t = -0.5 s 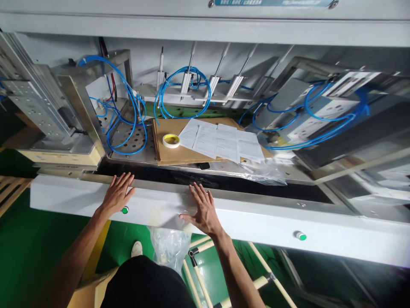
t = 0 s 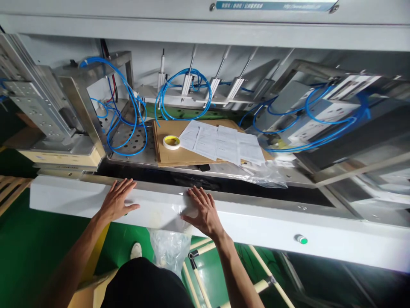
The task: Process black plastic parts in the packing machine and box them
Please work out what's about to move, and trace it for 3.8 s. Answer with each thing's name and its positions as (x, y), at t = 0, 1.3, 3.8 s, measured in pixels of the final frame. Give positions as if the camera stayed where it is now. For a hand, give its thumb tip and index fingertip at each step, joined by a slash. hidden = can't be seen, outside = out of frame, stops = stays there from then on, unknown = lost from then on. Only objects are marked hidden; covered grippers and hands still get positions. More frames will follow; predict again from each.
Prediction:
open brown cardboard box: (91, 294) (91, 294) outside
left hand: (137, 202)/(135, 183) (132, 200)/(134, 187) outside
right hand: (182, 213)/(188, 188) (188, 212)/(190, 190) outside

